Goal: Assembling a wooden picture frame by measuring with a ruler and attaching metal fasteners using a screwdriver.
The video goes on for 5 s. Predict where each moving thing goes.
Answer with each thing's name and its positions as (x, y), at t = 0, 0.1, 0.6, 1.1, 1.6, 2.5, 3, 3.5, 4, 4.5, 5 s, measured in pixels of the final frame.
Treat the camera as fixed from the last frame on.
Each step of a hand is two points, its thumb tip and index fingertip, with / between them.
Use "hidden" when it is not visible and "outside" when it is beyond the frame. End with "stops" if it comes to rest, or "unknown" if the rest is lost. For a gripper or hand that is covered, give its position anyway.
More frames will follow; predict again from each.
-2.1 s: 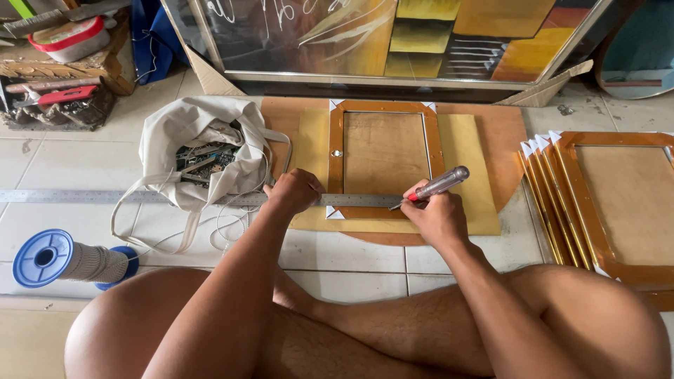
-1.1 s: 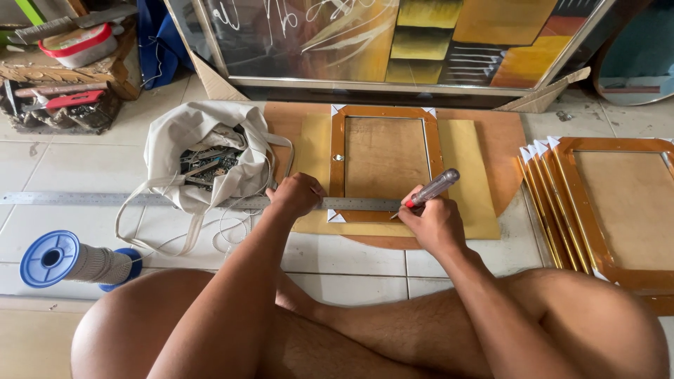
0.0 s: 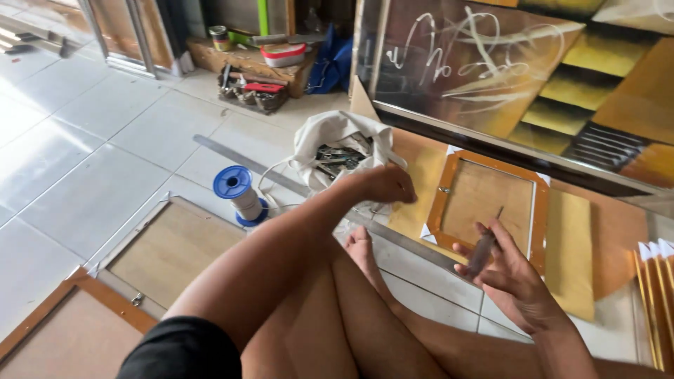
screwdriver with clear and red handle: (484, 245) (463, 234) (397, 178) (347, 161) (333, 170) (345, 147) (349, 169) (345, 162) (407, 160) (560, 235) (495, 218)
small metal hanger fastener: hidden hidden hidden hidden hidden hidden hidden hidden hidden (489, 213) (460, 206)
left hand: (408, 200)/(409, 198) (382, 180)/(382, 176) (319, 160)/(323, 155) (323, 200)/(321, 199) (320, 187)/(319, 189) (317, 152)/(320, 160) (316, 170)/(315, 174) (326, 160)/(325, 166) (346, 158)/(352, 157) (480, 213)/(481, 208) (458, 207)/(456, 207)
right hand: (482, 276)/(485, 219) (487, 254)/(462, 217) (376, 173)/(376, 172) (342, 164)/(343, 172) (333, 175)/(331, 178) (333, 158)/(334, 162) (348, 171)/(347, 175) (339, 167)/(345, 173) (385, 159)/(390, 163) (529, 237)/(529, 233) (469, 216)/(469, 225)

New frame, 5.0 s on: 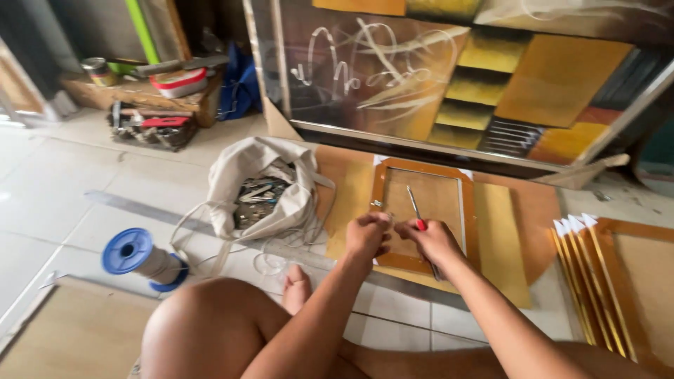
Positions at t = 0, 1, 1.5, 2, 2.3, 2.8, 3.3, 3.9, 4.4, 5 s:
screwdriver with clear and red handle: (421, 226) (364, 184) (474, 252) (451, 247) (450, 248) (451, 246) (455, 243) (457, 246) (481, 232) (466, 229)
small metal hanger fastener: (390, 219) (335, 210) (408, 225) (422, 247) (422, 247) (425, 249) (429, 244) (432, 246) (432, 247) (427, 252)
left hand: (387, 221)/(386, 220) (335, 214)/(333, 213) (403, 231)/(402, 231) (417, 251)/(416, 245) (416, 250)/(418, 246) (420, 249)/(421, 245) (423, 247)/(423, 244) (428, 248)/(427, 245) (426, 251)/(427, 251) (418, 254)/(422, 253)
right hand: (397, 230)/(400, 237) (354, 200)/(350, 195) (452, 255)/(444, 250) (428, 251)/(427, 245) (429, 250)/(427, 246) (429, 248)/(428, 243) (433, 245)/(432, 240) (437, 248)/(440, 238) (487, 246)/(486, 226) (481, 229)/(480, 192)

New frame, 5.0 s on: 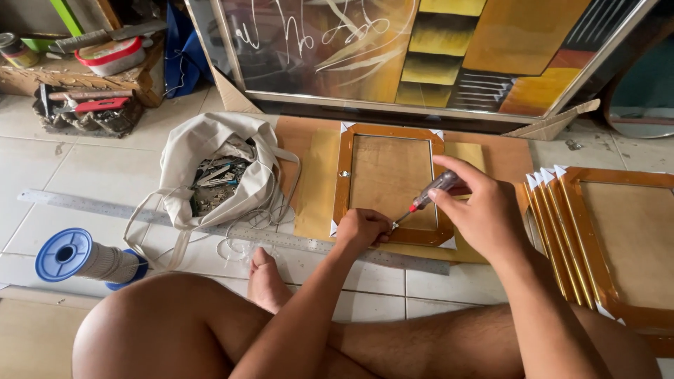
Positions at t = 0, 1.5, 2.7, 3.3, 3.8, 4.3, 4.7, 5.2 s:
screwdriver with clear and red handle: (423, 199) (419, 199) (413, 201) (411, 202) (405, 202) (408, 207) (404, 212) (408, 208)
right hand: (439, 197)/(435, 158) (429, 199)/(420, 166) (423, 203)/(408, 170) (422, 204)/(409, 176) (421, 195)/(409, 195) (408, 199)/(426, 186) (415, 205)/(416, 214) (432, 204)/(403, 197)

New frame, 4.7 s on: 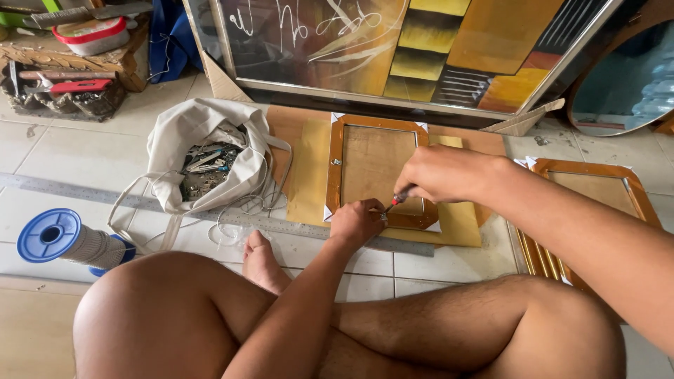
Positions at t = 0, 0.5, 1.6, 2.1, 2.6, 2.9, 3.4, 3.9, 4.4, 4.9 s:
right hand: (410, 191)/(410, 200) (426, 191)/(397, 184) (403, 195)/(404, 208) (426, 181)/(399, 190) (404, 178)/(407, 196) (424, 194)/(390, 179) (397, 184)/(414, 197) (422, 180)/(404, 198) (402, 185)/(414, 198) (418, 186)/(408, 198)

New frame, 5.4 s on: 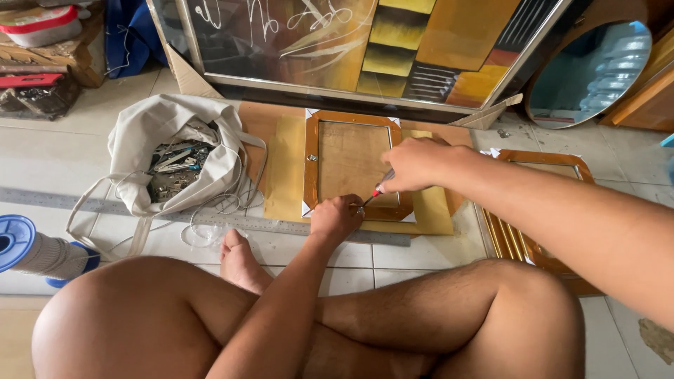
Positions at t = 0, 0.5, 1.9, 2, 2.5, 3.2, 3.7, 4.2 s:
right hand: (386, 191)/(388, 170) (375, 187)/(376, 191) (390, 172)/(377, 183) (390, 185)/(388, 189) (385, 173)/(402, 186) (366, 178)/(378, 184) (397, 176)/(381, 188) (368, 174)/(383, 186)

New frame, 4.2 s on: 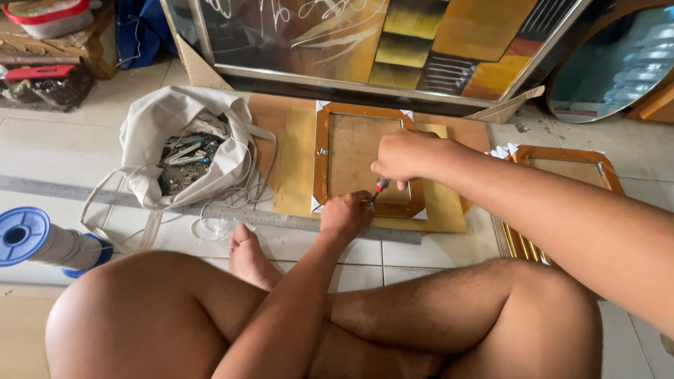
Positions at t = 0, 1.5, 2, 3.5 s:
screwdriver with clear and red handle: (380, 186) (432, 173) (431, 181) hidden
small orange wooden picture frame: (365, 159) (364, 165) (349, 159) outside
small metal hanger fastener: (371, 206) (365, 213) (358, 208) outside
left hand: (369, 212)/(370, 203) (319, 188)/(304, 183) (303, 166)/(279, 169) outside
right hand: (381, 171)/(395, 183) (424, 193)/(439, 183) (409, 175)/(417, 188) outside

